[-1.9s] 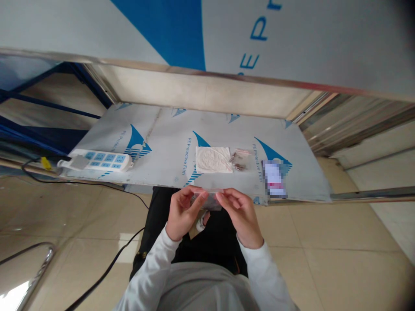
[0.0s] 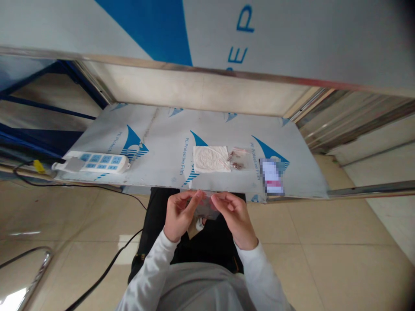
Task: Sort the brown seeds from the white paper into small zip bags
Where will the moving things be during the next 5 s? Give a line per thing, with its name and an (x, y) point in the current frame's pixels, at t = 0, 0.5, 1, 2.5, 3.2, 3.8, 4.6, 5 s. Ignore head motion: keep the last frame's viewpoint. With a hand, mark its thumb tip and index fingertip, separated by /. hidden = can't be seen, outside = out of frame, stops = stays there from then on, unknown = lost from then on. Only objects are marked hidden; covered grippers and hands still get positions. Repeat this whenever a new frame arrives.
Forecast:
small clear zip bag: (206, 205) (207, 201) (201, 198) (170, 204) (182, 192) (191, 192) (214, 190) (221, 184)
stack of zip bags with seeds: (239, 159) (240, 159) (239, 158) (164, 154) stops
left hand: (203, 194)/(206, 200) (198, 191)/(203, 193) (190, 191)/(195, 193) (162, 196)/(172, 197) (183, 176)/(183, 176) (194, 179)/(195, 180) (211, 191)/(211, 188) (221, 189)/(227, 174)
right hand: (212, 199)/(210, 199) (239, 148)/(243, 152) (238, 155)/(241, 156) (171, 155)/(171, 155) (185, 179)/(182, 178) (198, 183)/(194, 182) (215, 187)/(213, 180) (218, 185)/(218, 179)

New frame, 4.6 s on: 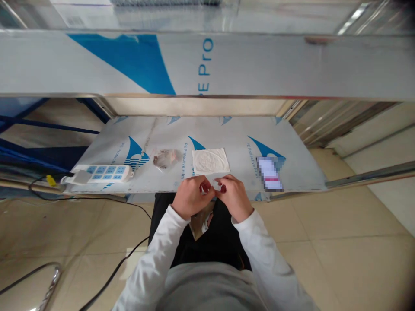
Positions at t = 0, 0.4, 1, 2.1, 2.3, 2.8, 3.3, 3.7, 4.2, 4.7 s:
small clear zip bag: (213, 188) (219, 182) (214, 155) (238, 162) (246, 159) (240, 163) stops
small clear zip bag: hidden hidden hidden hidden hidden hidden (204, 169) (205, 180) (206, 181) (212, 180)
left hand: (211, 190)/(210, 188) (220, 188)/(224, 173) (210, 156)/(211, 156) (189, 163)/(184, 153) (169, 161)/(166, 153) (164, 158)/(163, 153) (206, 173)/(203, 163) (206, 170)/(206, 170) (207, 172)/(207, 172) (208, 178)/(208, 181)
right hand: (215, 187)/(212, 180) (216, 184)/(216, 178) (235, 198)/(232, 193) (238, 161)/(239, 161) (242, 158)/(247, 157) (231, 182)/(232, 177) (205, 167)/(203, 166) (206, 176)/(201, 171) (207, 177)/(205, 172) (216, 175)/(214, 176)

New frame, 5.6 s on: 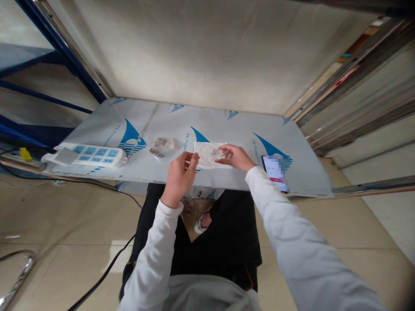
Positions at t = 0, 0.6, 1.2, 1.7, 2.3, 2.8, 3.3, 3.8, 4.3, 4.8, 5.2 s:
small clear zip bag: (219, 154) (214, 149) (216, 150) (204, 149) (225, 146) (242, 152) (243, 152) (239, 150) (212, 147) (202, 149) (214, 145)
small clear zip bag: hidden hidden hidden hidden hidden (161, 152) (191, 182) (185, 181) (173, 183) (167, 186) (166, 185)
left hand: (198, 155)/(199, 161) (176, 163)/(177, 167) (168, 152)/(163, 145) (170, 153)/(171, 150) (166, 149)/(167, 151) (168, 148)/(167, 150) (193, 186)/(193, 186) (179, 190)/(174, 187) (169, 191)/(165, 189) (162, 193)/(160, 191) (162, 193)/(159, 191)
right hand: (216, 163)/(217, 152) (217, 151)/(214, 148) (220, 151)/(218, 148) (205, 152)/(204, 156) (223, 152)/(226, 142) (236, 148)/(243, 140) (216, 161)/(214, 158) (235, 153)/(239, 148) (214, 150)/(214, 147) (204, 149)/(207, 152) (217, 146)/(216, 145)

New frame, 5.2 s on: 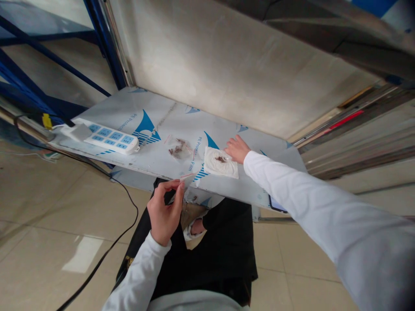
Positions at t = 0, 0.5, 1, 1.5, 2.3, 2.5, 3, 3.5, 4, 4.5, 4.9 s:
small clear zip bag: (227, 153) (239, 156) (251, 164) (251, 164) (251, 164) (251, 164) (251, 164) hidden hidden hidden hidden
small clear zip bag: (187, 181) (194, 180) (218, 190) (244, 197) (233, 205) (236, 206) (241, 205) (229, 159) (222, 157) (228, 153) (250, 158)
left hand: (182, 187)/(179, 185) (186, 186)/(183, 184) (207, 195)/(209, 194) (239, 192)/(237, 191) (226, 203)/(221, 211) (223, 198)/(221, 209) (225, 198)/(217, 208) (176, 199)/(160, 181) (176, 195)/(157, 177) (175, 192)/(158, 180) (184, 156)/(180, 152)
right hand: (230, 154)/(229, 153) (236, 161)/(235, 151) (230, 181)/(222, 187) (240, 196)/(232, 186) (235, 204)/(229, 208) (236, 206)/(236, 204) (224, 214)/(227, 199) (228, 165)/(230, 157) (226, 160)/(223, 154) (229, 158)/(230, 149) (246, 161)/(258, 149)

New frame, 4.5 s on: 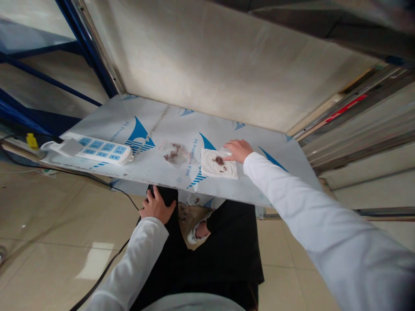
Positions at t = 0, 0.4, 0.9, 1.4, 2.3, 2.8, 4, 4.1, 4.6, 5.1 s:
small clear zip bag: (224, 154) (248, 157) (255, 161) (255, 161) (255, 161) (255, 161) hidden hidden hidden hidden
small clear zip bag: hidden hidden (182, 164) (213, 205) (219, 211) (223, 203) (218, 161) (218, 161) (251, 154) (256, 154)
left hand: (173, 199)/(155, 188) (179, 163)/(175, 158) (188, 163)/(187, 161) (210, 199)/(210, 193) (213, 206)/(213, 207) (212, 198)/(213, 197) (186, 199)/(187, 199) (185, 198)/(186, 198) (183, 159)/(180, 154) (183, 159)/(183, 160)
right hand: (227, 159)/(227, 149) (244, 160)/(256, 147) (225, 177)/(222, 175) (216, 194)/(211, 196) (222, 221)/(231, 200) (212, 216)/(218, 186) (226, 161)/(221, 159) (226, 161)/(221, 158) (248, 159)/(260, 145) (242, 177)/(244, 169)

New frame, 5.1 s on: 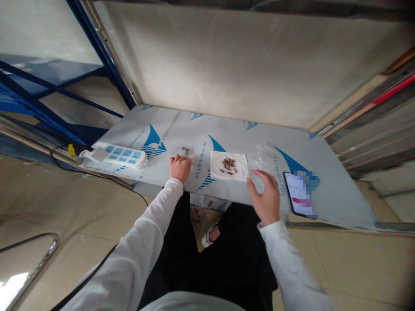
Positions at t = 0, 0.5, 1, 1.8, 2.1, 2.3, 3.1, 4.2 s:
small clear zip bag: hidden (212, 182) (217, 202) (220, 216) (229, 224) (233, 220) (232, 164) (251, 153)
left hand: (192, 162)/(192, 162) (207, 186)/(208, 182) (218, 200)/(218, 200) (212, 219)/(207, 226) (218, 220)/(216, 228) (220, 217)/(218, 225) (197, 204)/(194, 215) (191, 167)/(188, 164)
right hand: (251, 178)/(253, 170) (215, 171)/(206, 179) (217, 211)/(212, 194) (229, 216)/(227, 225) (216, 256)/(225, 199) (221, 243)/(221, 206) (235, 171)/(235, 162) (248, 156)/(254, 149)

